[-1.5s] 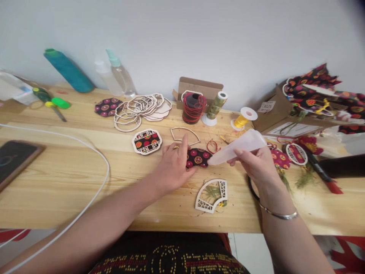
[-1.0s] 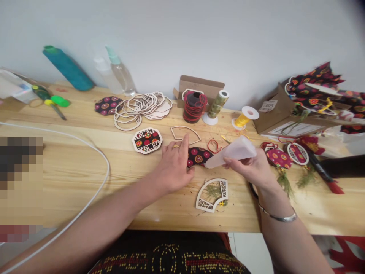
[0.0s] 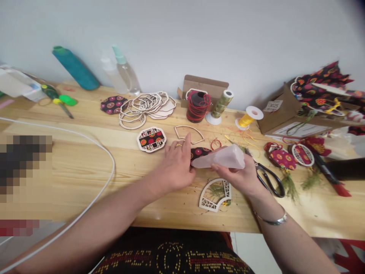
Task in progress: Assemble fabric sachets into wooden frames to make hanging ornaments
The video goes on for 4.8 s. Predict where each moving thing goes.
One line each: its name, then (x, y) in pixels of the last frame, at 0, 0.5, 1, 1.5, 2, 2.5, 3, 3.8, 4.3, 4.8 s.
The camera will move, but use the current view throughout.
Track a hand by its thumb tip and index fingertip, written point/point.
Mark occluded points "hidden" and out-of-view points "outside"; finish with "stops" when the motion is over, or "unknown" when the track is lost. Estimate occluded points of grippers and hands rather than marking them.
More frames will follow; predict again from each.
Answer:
translucent white glue bottle: (222, 158) (222, 158) (260, 144) (259, 125) (249, 130) (252, 135) stops
thin fan-shaped wooden outline frame: (189, 134) (189, 134) (189, 134) (186, 135) (185, 137) (196, 138) (205, 151) (203, 154) stops
left hand: (192, 166)/(191, 135) (192, 165)/(190, 135) (191, 162)/(190, 134) (177, 143)/(186, 138) (178, 143)/(181, 146) (190, 147)/(191, 149) (198, 158)/(199, 159) (187, 147)/(194, 140) (181, 147)/(189, 136) (183, 151)/(191, 138)
right hand: (213, 165)/(215, 159) (213, 167)/(215, 160) (247, 147)/(252, 133) (253, 143)/(262, 125) (237, 141)/(248, 128) (236, 143)/(247, 136) (221, 159)/(227, 141) (210, 163)/(211, 143) (209, 164)/(209, 145) (208, 165)/(209, 146)

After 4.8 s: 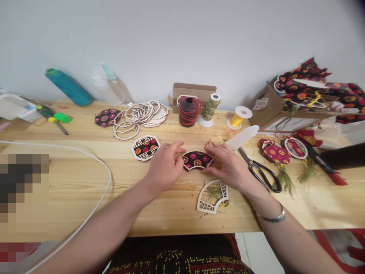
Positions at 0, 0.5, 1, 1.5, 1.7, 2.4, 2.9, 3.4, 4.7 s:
left hand: (178, 156)/(184, 143) (192, 168)/(189, 143) (189, 170)/(189, 144) (190, 171)/(189, 145) (190, 170)/(188, 145) stops

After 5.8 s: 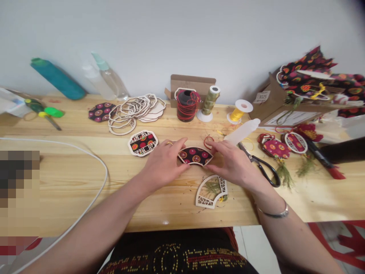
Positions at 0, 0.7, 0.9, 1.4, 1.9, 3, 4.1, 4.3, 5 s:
thin fan-shaped wooden outline frame: (194, 155) (193, 146) (183, 136) (178, 135) stops
lattice wooden fan frame with green tassel: (211, 190) (211, 190) (211, 190) (211, 190) (209, 193) (197, 160) (198, 148) (199, 149) (201, 151)
left hand: (188, 162)/(187, 139) (186, 154)/(180, 130) (179, 145)/(169, 124) (174, 143)/(166, 124) (176, 143)/(171, 129) (193, 168)/(195, 148) (193, 159)/(191, 138) stops
right hand: (207, 164)/(204, 143) (213, 155)/(212, 144) (218, 156)/(216, 159) (220, 175)/(219, 175) (222, 179)/(224, 184) (209, 158)/(207, 153) (203, 170)/(196, 171) (201, 166)/(197, 174) (201, 164)/(194, 172)

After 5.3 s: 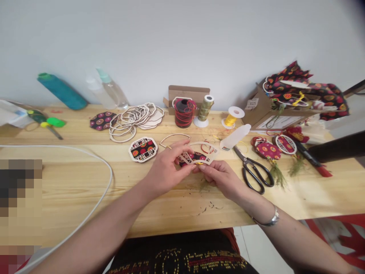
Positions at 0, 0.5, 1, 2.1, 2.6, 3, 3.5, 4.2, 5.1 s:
left hand: (193, 164)/(194, 152) (192, 165)/(196, 165) (193, 165)/(197, 165) (191, 161)/(195, 162) (189, 158)/(191, 160) (189, 159)/(193, 159) (190, 160)/(194, 160) (192, 160)/(194, 161) (194, 163)/(198, 160)
right hand: (200, 165)/(193, 173) (199, 167)/(193, 175) (200, 166)/(197, 178) (198, 171)/(191, 171) (205, 171)/(203, 175) (201, 160)/(199, 164) (199, 163)/(197, 165) (198, 164)/(197, 166) (201, 163)/(197, 165)

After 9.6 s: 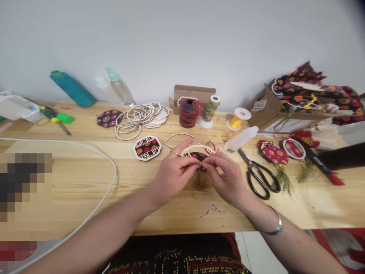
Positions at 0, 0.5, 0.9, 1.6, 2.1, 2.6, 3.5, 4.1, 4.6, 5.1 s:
lattice wooden fan frame with green tassel: (198, 155) (198, 155) (197, 156) (199, 156) (199, 156) (199, 156) (204, 156) (224, 198) (202, 164) (200, 164)
left hand: (196, 164)/(201, 164) (194, 163)/(200, 165) (194, 164)/(199, 166) (196, 165)/(200, 166) (196, 165)/(200, 166) (196, 165)/(200, 166) (196, 165)/(201, 168) (187, 147)/(194, 147) (192, 153)/(194, 153) (186, 158)/(189, 159)
right hand: (206, 162)/(203, 167) (205, 164)/(200, 165) (206, 168)/(199, 167) (206, 162)/(202, 168) (205, 162)/(203, 166) (208, 160)/(206, 167) (224, 147)/(217, 147) (229, 174)/(228, 173) (212, 160)/(211, 160) (209, 159)/(209, 160)

